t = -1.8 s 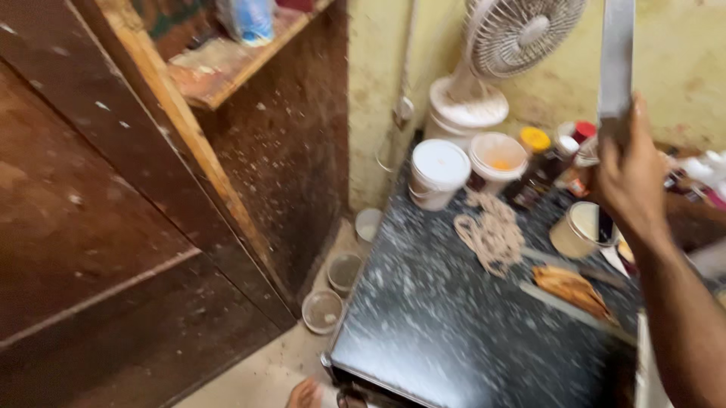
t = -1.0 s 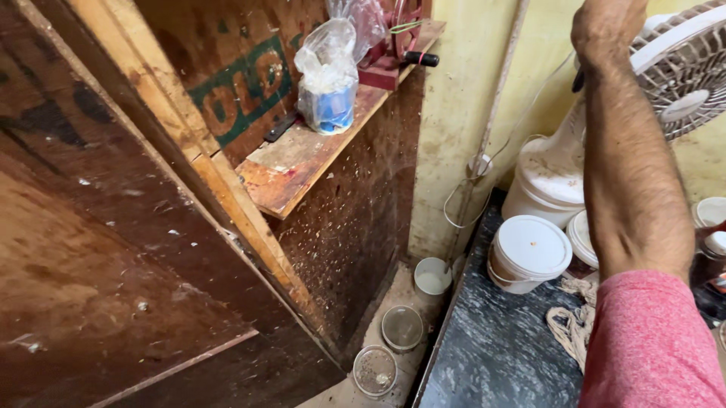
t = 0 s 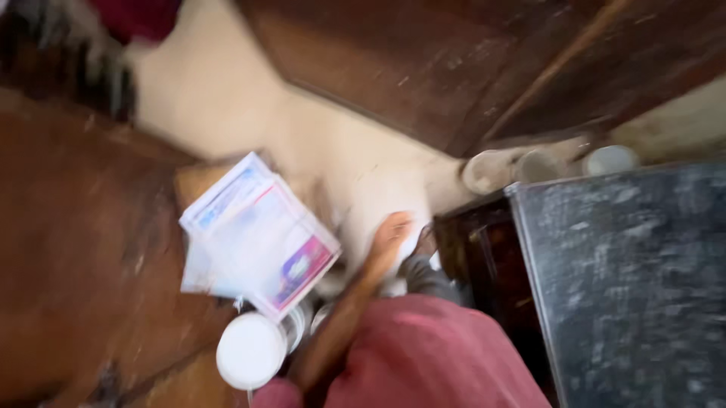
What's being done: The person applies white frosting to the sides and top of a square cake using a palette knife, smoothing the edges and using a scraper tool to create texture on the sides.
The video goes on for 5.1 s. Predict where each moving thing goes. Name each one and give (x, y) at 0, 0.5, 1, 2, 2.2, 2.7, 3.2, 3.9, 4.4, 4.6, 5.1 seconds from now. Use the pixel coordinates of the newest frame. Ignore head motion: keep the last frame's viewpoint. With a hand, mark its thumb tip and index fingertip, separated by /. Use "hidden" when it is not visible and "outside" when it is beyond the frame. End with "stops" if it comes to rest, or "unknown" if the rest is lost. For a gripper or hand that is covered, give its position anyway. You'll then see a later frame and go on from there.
left hand: (412, 235)/(412, 225) outside/(437, 405) outside outside outside outside outside outside outside outside outside
right hand: (696, 119)/(695, 104) outside outside outside outside outside outside outside outside outside outside

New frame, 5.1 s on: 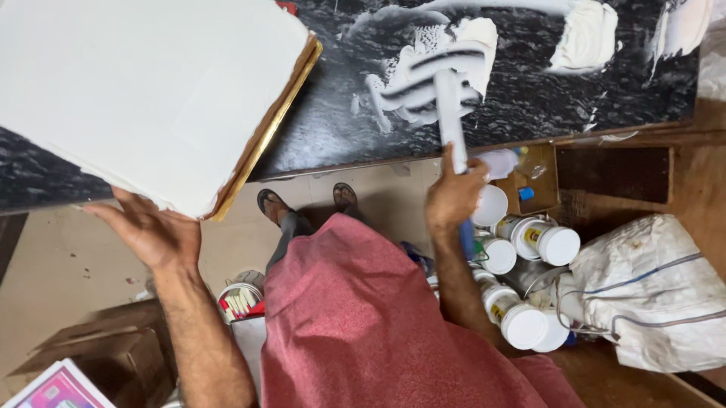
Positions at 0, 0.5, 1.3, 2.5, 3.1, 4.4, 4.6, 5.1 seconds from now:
palette knife with blue handle: (456, 153) (463, 134) (308, 57) (158, 134) (176, 112) (291, 170) (400, 199) (427, 168)
square frosted cake on gold board: (147, 79) (165, 129) (176, 75) (167, 81) (153, 74) (186, 62) (219, 83) (127, 74)
round cake turntable: hidden hidden (154, 115) (172, 108) (162, 103) hidden hidden hidden
left hand: (84, 215)/(114, 156) (39, 228)/(69, 166) (159, 183)/(192, 142) (182, 166)/(212, 131) (168, 157)/(203, 114) (110, 131)/(136, 88) (104, 158)/(134, 118) (100, 194)/(116, 145)
right hand: (440, 157)/(459, 155) (477, 159)/(464, 136) (328, 75)/(305, 28) (150, 137)/(147, 119) (177, 116)/(174, 111) (312, 176)/(274, 166) (421, 201)/(390, 170) (443, 206)/(441, 175)

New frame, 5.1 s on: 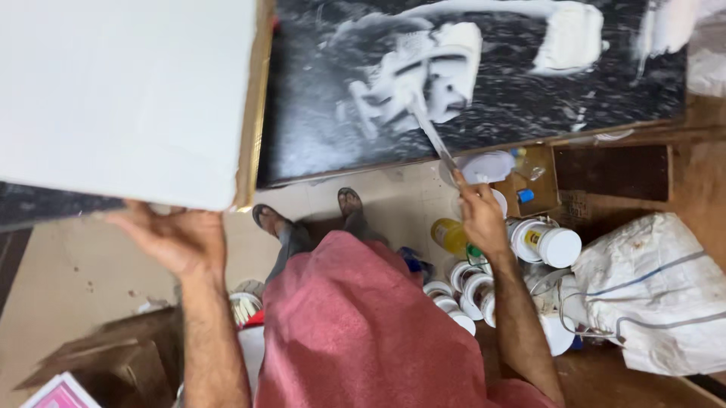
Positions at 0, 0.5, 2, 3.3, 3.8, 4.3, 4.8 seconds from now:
palette knife with blue handle: (447, 161) (391, 146) (418, 142) (533, 124) (150, 69) (110, 125) (18, 81)
square frosted cake on gold board: (125, 91) (127, 62) (187, 81) (228, 82) (292, 48) (269, 40) (259, 46)
round cake turntable: hidden hidden hidden hidden (190, 141) (177, 135) (166, 138)
left hand: (108, 220)/(122, 167) (103, 202)/(121, 154) (94, 196)/(111, 149) (22, 200)/(76, 123) (146, 163)/(187, 102) (146, 152)/(172, 98) (140, 154)/(164, 102)
right hand: (468, 199)/(463, 166) (411, 177)/(417, 147) (416, 185)/(420, 156) (550, 147)/(536, 110) (166, 68)/(133, 61) (89, 113)/(100, 122) (51, 109)/(45, 96)

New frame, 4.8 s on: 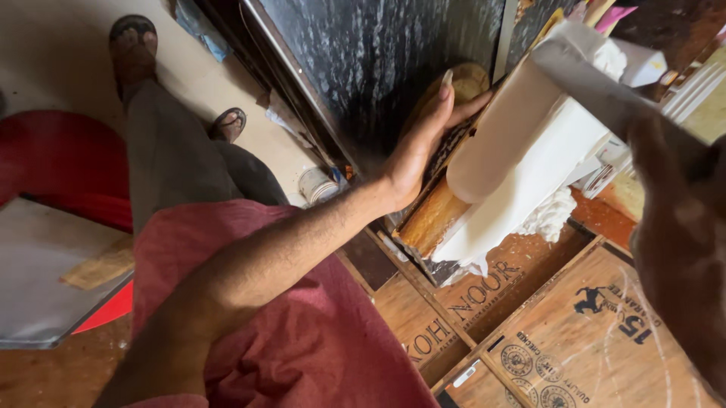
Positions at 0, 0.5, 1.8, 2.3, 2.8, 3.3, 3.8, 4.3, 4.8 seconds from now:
palette knife with blue handle: (641, 119) (525, 349) (454, 280) (458, 274) (443, 288) (617, 266) (554, 127) (495, 186) (513, 174)
square frosted cake on gold board: (516, 153) (534, 168) (431, 59) (426, 89) (431, 95) (514, 130) (518, 93) (504, 80) (509, 96)
round cake turntable: (456, 119) (474, 137) hidden hidden hidden (444, 78) (445, 67) (427, 68) (433, 60)
left hand: (440, 101)/(482, 96) (455, 93)/(506, 101) (278, 178)/(325, 154) (347, 182)/(391, 162) (338, 144)/(401, 117) (349, 111)/(407, 121) (368, 98)/(427, 115) (361, 91)/(423, 104) (383, 60)/(418, 59)
right hand: (633, 189)/(619, 142) (546, 387)/(537, 344) (450, 289)/(457, 281) (442, 293)/(458, 281) (447, 292)/(448, 275) (644, 317)/(646, 274) (582, 169)/(554, 128) (522, 204)/(481, 177) (536, 200)/(507, 169)

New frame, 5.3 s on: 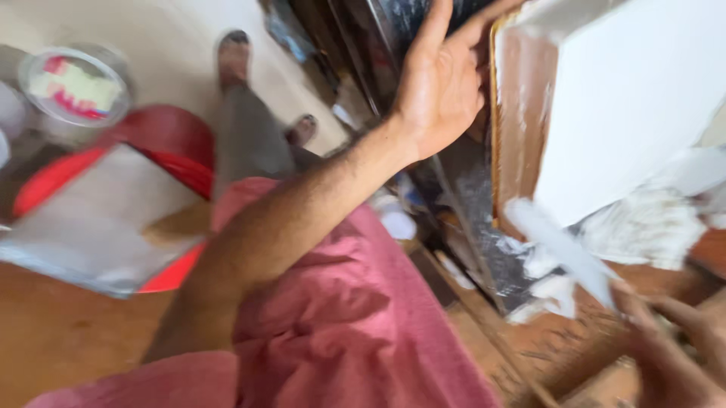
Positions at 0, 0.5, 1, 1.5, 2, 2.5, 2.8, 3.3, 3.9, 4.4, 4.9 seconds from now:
palette knife with blue handle: (601, 281) (493, 305) (510, 272) (535, 286) (528, 274) (477, 289) (594, 362) (611, 150) (515, 189) (546, 194) (611, 329)
square frosted cake on gold board: (613, 102) (500, 77) (561, 108) (561, 108) (547, 111) (566, 141) (564, 151) (539, 143) (536, 122) (563, 111) (565, 148)
round cake turntable: hidden hidden hidden hidden hidden hidden hidden (481, 97) (465, 89) (489, 82) hidden
left hand: outside/(515, 4) (420, 172)/(408, 118) (416, 214)/(395, 190) (398, 192)/(382, 175) (452, 147)/(447, 126) (574, 146)/(549, 61) (486, 58)/(517, 55) (449, 53)/(510, 71) (430, 42)/(504, 64) (459, 27)/(530, 46) (474, 117)/(498, 76)
right hand: (617, 315)/(606, 285) (482, 313)/(492, 304) (502, 287)/(509, 277) (528, 299)/(535, 292) (514, 285)/(526, 274) (484, 295)/(486, 281) (590, 380)/(592, 354) (641, 191)/(616, 146) (530, 202)/(513, 165) (559, 238)/(520, 200) (568, 361)/(588, 337)

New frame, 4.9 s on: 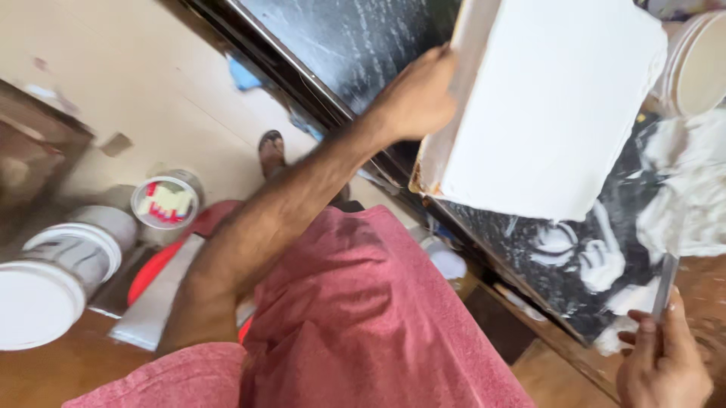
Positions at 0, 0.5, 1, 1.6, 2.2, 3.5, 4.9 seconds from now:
palette knife with blue handle: (666, 283) (586, 324) (599, 321) (567, 315) (567, 285) (509, 104) (481, 160)
square frosted cake on gold board: (544, 102) (478, 96) (478, 96) (489, 83) (463, 83) (520, 78) (502, 90)
round cake turntable: hidden hidden hidden hidden hidden (423, 78) (398, 76)
left hand: (439, 96)/(453, 54) (431, 294)/(460, 257) (450, 274)/(458, 224) (405, 194)/(426, 167) (374, 181)/(382, 119) (359, 122)/(427, 127) (352, 75)/(417, 70)
right hand: (626, 331)/(641, 298) (572, 336)/(584, 328) (580, 329)/(595, 321) (554, 306)/(567, 305) (558, 304)/(568, 286) (552, 138)/(502, 110) (498, 182)/(477, 155)

